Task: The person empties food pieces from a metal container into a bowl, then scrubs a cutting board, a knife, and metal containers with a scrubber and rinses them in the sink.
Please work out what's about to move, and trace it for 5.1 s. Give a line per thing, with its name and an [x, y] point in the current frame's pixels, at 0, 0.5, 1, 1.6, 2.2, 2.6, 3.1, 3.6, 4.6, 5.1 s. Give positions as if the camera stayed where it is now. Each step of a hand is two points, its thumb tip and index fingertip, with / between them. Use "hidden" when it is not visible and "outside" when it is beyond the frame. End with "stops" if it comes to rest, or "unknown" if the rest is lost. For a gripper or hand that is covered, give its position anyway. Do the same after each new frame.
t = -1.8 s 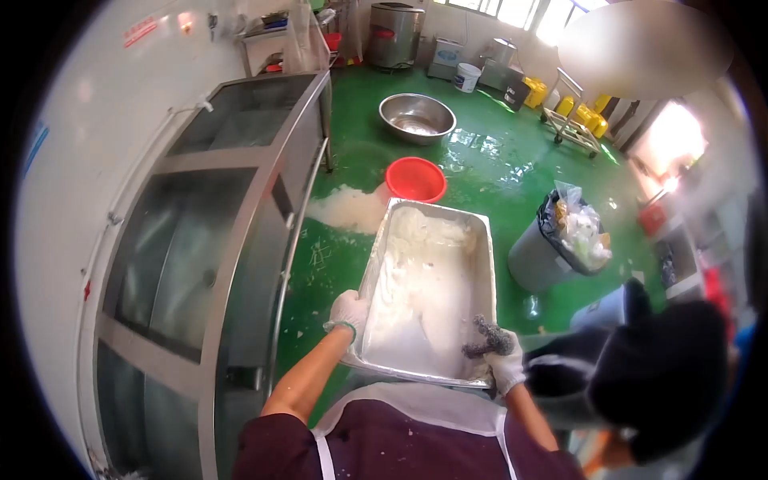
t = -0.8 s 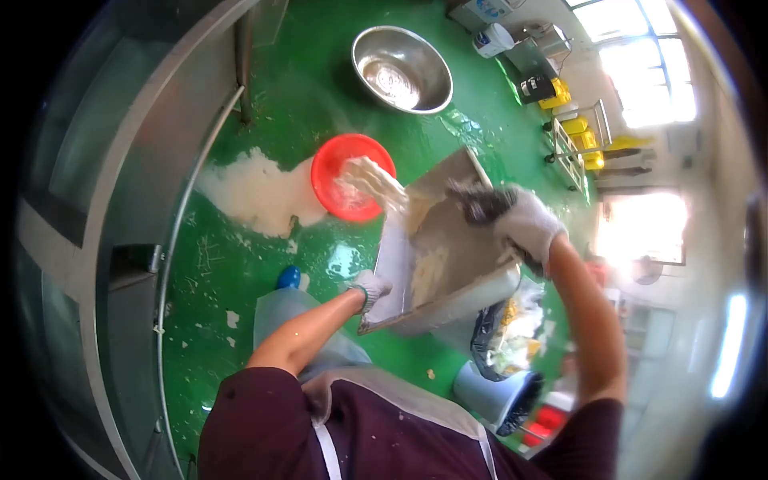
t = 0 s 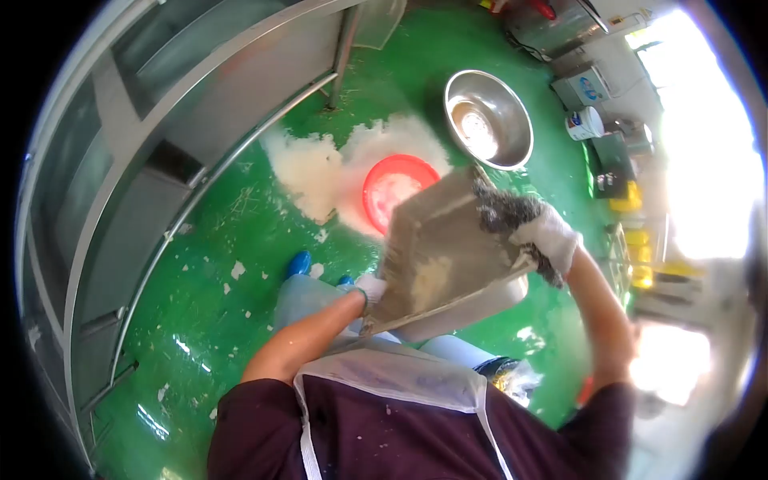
rectangular metal tray: [446, 258] [253, 279] [164, 387] [132, 440] outside hidden hidden hidden hidden hidden
steel wool scrubber: [506, 212] [332, 265] [190, 306] [65, 367] hidden hidden hidden hidden hidden hidden
left hand: [392, 285]/[381, 288] [225, 333]/[224, 332] [170, 410]/[168, 405] [147, 464]/[148, 465] unknown
right hand: [511, 239]/[484, 194] [345, 290]/[325, 265] [200, 326]/[191, 300] [71, 376]/[63, 363] [69, 412]/[64, 403] unknown

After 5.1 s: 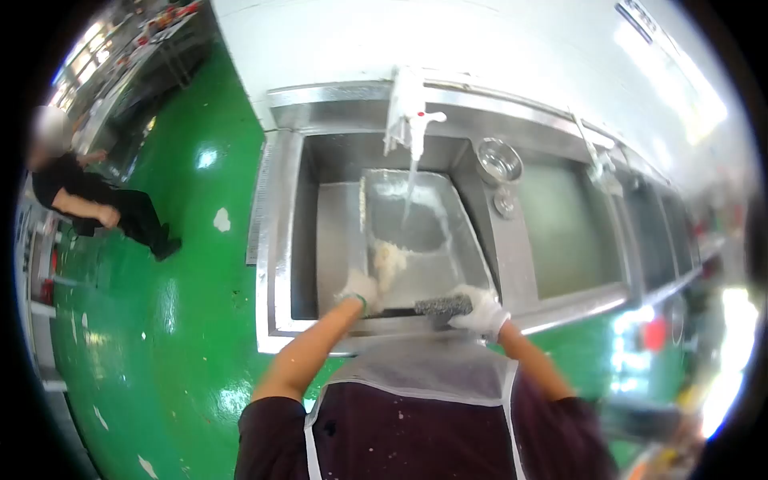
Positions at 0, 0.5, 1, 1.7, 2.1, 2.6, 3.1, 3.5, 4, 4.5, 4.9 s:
rectangular metal tray: [420, 240] [417, 242] [382, 243] [373, 227] [379, 218] [364, 233] [364, 226] [364, 229] [366, 232] [363, 232] [361, 237]
steel wool scrubber: [442, 307] [437, 305] [373, 306] [450, 122] [458, 149] [336, 219] [355, 222] [326, 181] [405, 187] [407, 198] [402, 262]
left hand: [374, 290]/[368, 286] [352, 251]/[352, 254] [362, 254]/[348, 254] [312, 213]/[301, 204] [327, 242]/[315, 237] [340, 277]/[325, 280] [340, 270]/[324, 277] [338, 271]/[322, 275] [336, 274]/[320, 280] [325, 276]/[314, 278] [317, 270]/[310, 276]
right hand: [453, 322]/[452, 301] [463, 306]/[450, 295] [390, 318]/[388, 298] [456, 139]/[459, 110] [443, 165]/[460, 148] [339, 230]/[341, 214] [352, 228]/[354, 216] [330, 189]/[326, 173] [410, 189]/[411, 182] [410, 208]/[412, 195] [414, 267]/[411, 266]

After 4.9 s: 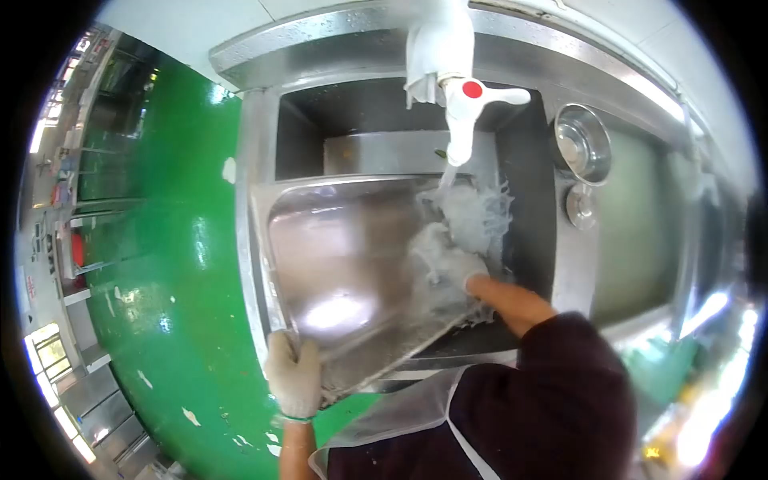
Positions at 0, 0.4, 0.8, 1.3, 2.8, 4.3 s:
rectangular metal tray: [366, 278] [362, 271] [364, 269] [364, 269] [388, 236] [382, 252]
steel wool scrubber: [432, 258] [461, 200] [471, 251] [466, 258] [343, 297] [298, 312]
left hand: [305, 343]/[297, 354] [292, 334]/[285, 344] [285, 330]/[278, 337] [287, 332]/[278, 342] [295, 250]/[296, 262] [240, 274]/[291, 276]
right hand: [446, 270]/[443, 261] [468, 211]/[453, 200] [484, 254]/[471, 241] [476, 251]/[468, 233] [336, 347]/[333, 341] [299, 324]/[295, 309]

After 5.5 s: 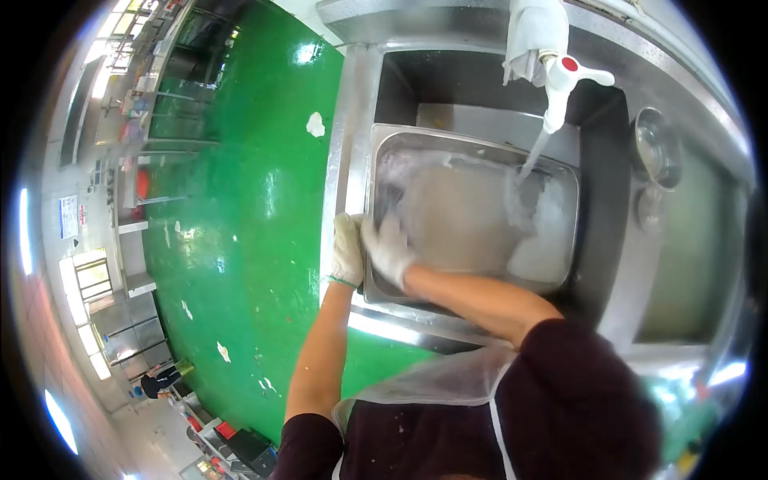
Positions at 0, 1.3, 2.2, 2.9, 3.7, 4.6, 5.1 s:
rectangular metal tray: [470, 218] [471, 216] [468, 213] [469, 215] [403, 258] [315, 276] [434, 215]
steel wool scrubber: hidden [524, 172] [554, 187] [543, 209] hidden [573, 218] hidden
left hand: [342, 217]/[366, 221] [378, 230]/[367, 235] [376, 227]/[367, 232] [377, 225]/[367, 232] [346, 214]/[335, 202] [204, 177]/[249, 166] [351, 160]/[367, 165]
right hand: [368, 224]/[385, 213] [518, 174]/[530, 160] [549, 193]/[554, 187] [543, 218]/[548, 209] [434, 322]/[432, 298] [546, 236]/[555, 197] [540, 231]/[553, 202]

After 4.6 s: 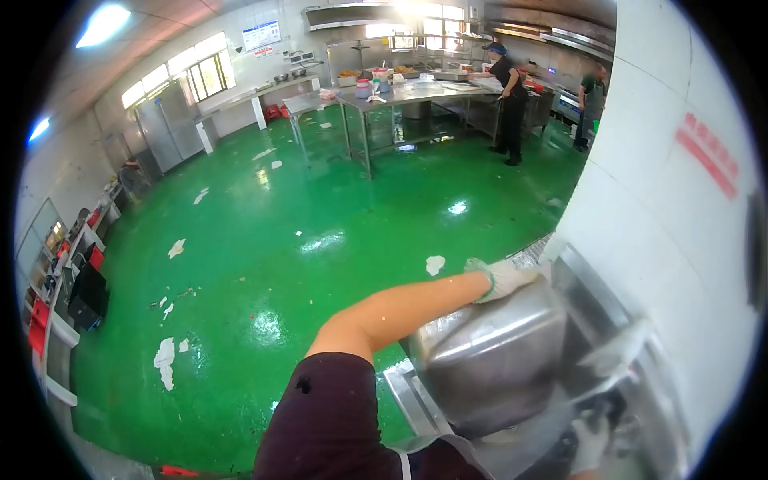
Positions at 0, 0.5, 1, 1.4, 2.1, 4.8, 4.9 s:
rectangular metal tray: [490, 358] [505, 391] [519, 388] [513, 391] [500, 384] hidden [514, 410]
steel wool scrubber: [590, 422] hidden hidden hidden [483, 375] hidden hidden
left hand: [539, 274]/[526, 287] [508, 327]/[499, 336] [507, 345]/[496, 349] [506, 348]/[495, 350] [468, 385]/[462, 386] unknown
right hand: [576, 425]/[589, 412] [549, 437]/[562, 429] [557, 389]/[569, 384] [541, 433]/[547, 433] [486, 382]/[495, 365] unknown

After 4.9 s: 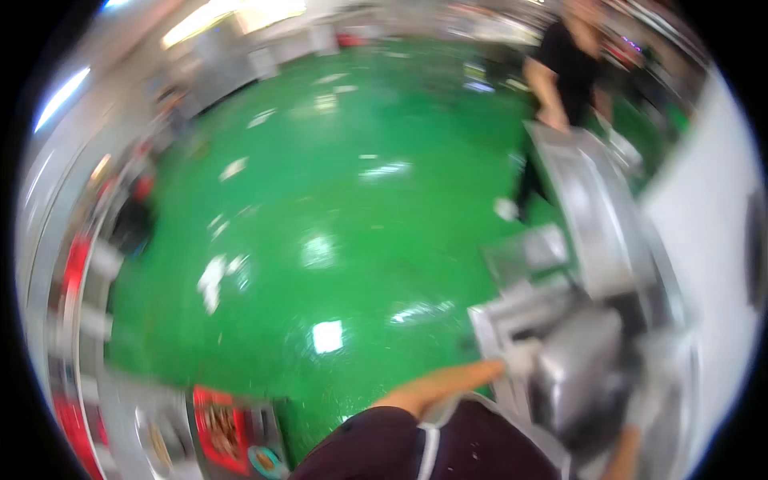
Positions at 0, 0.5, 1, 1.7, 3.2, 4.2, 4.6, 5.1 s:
rectangular metal tray: [578, 378] [584, 379] [579, 376] [621, 392] outside outside outside outside
steel wool scrubber: hidden [578, 411] [607, 413] [592, 442] outside outside hidden hidden
left hand: [525, 368]/[534, 357] [560, 336]/[551, 345] [561, 329]/[551, 336] [624, 378]/[626, 379] outside outside outside outside
right hand: [641, 389]/[650, 368] [550, 413]/[570, 399] [605, 405]/[606, 409] [578, 446]/[604, 442] outside outside outside unknown

